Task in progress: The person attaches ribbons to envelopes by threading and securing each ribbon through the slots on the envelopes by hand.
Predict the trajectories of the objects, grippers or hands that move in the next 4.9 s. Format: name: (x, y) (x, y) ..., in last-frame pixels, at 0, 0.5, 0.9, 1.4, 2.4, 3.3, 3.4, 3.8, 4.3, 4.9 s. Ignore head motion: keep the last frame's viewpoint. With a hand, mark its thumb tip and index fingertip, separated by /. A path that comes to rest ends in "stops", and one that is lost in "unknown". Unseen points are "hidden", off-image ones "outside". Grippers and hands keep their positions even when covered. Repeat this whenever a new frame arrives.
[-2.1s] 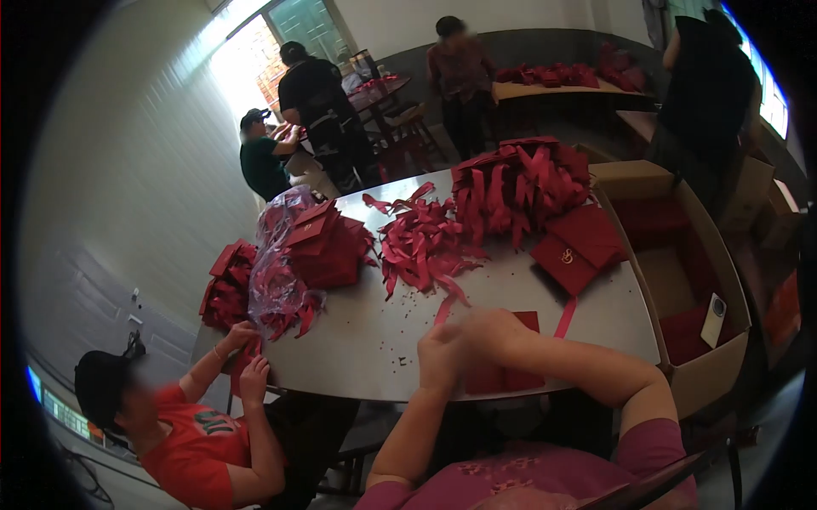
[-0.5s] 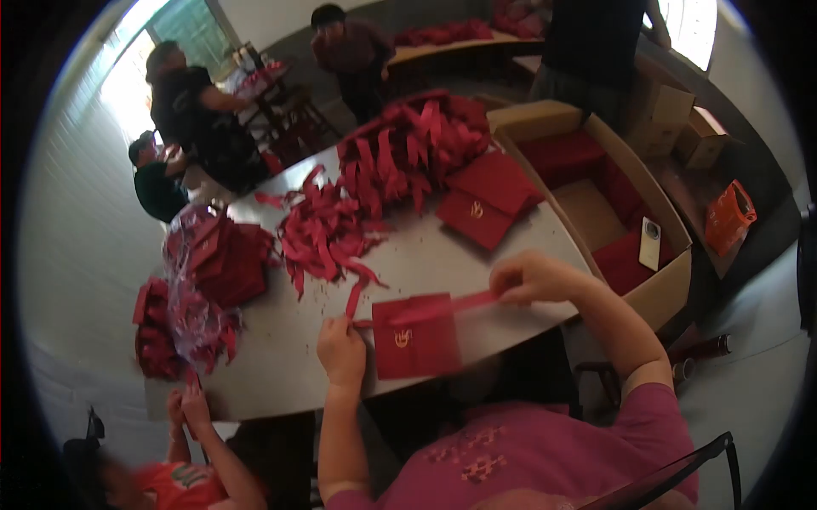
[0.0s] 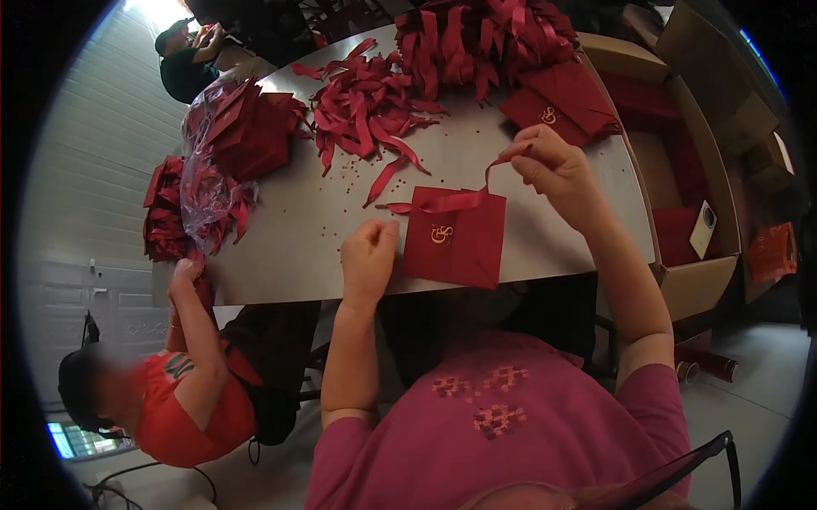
red envelope with gold logo: (454, 237) (459, 242) (461, 241) (461, 241) (458, 237) (463, 208) (462, 205) (459, 198) (472, 179) (464, 195)
red satin ribbon: (460, 200) (436, 209) (444, 205) (444, 205) (444, 202) (455, 194) (453, 193) (442, 186) (446, 181) (477, 185)
left hand: (392, 233)/(395, 232) (413, 246)/(413, 235) (415, 242)/(414, 229) (415, 240)/(416, 227) (418, 239)/(414, 229) (423, 238)/(418, 234) (423, 237)/(419, 233) (425, 227)/(420, 228) (433, 235)/(433, 220) (433, 229)/(439, 226)
right hand: (517, 170)/(507, 157) (456, 235)/(449, 225) (454, 246)/(448, 237) (456, 255)/(453, 246) (452, 254)/(449, 246) (439, 256)/(437, 248) (438, 257)/(435, 249) (434, 244)/(434, 240) (451, 232)/(452, 222) (510, 172)/(508, 166)

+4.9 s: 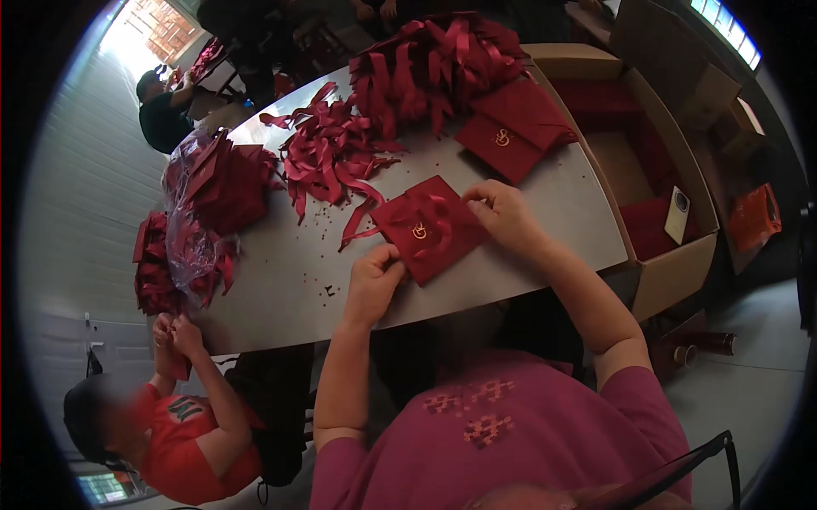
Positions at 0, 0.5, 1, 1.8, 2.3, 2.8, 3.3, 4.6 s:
red envelope with gold logo: (429, 228) (431, 237) (425, 234) (426, 230) (423, 232) (423, 234) (424, 231) (433, 251)
red satin ribbon: (439, 217) (420, 209) (408, 217) (409, 220) (412, 220) (409, 221) (389, 247) (389, 265)
left hand: (403, 265)/(408, 261) (399, 266)/(401, 263) (365, 266)/(360, 263) (364, 254)/(359, 253) (364, 259)/(364, 256) (358, 262)/(356, 261) (337, 284)/(333, 281) (377, 258)/(377, 259)
right hand: (469, 200)/(467, 194) (419, 199)/(418, 196) (427, 198)/(411, 182) (425, 200)/(410, 189) (424, 201)/(410, 188) (426, 197)/(412, 188) (418, 215)/(410, 201) (439, 239)/(430, 215)

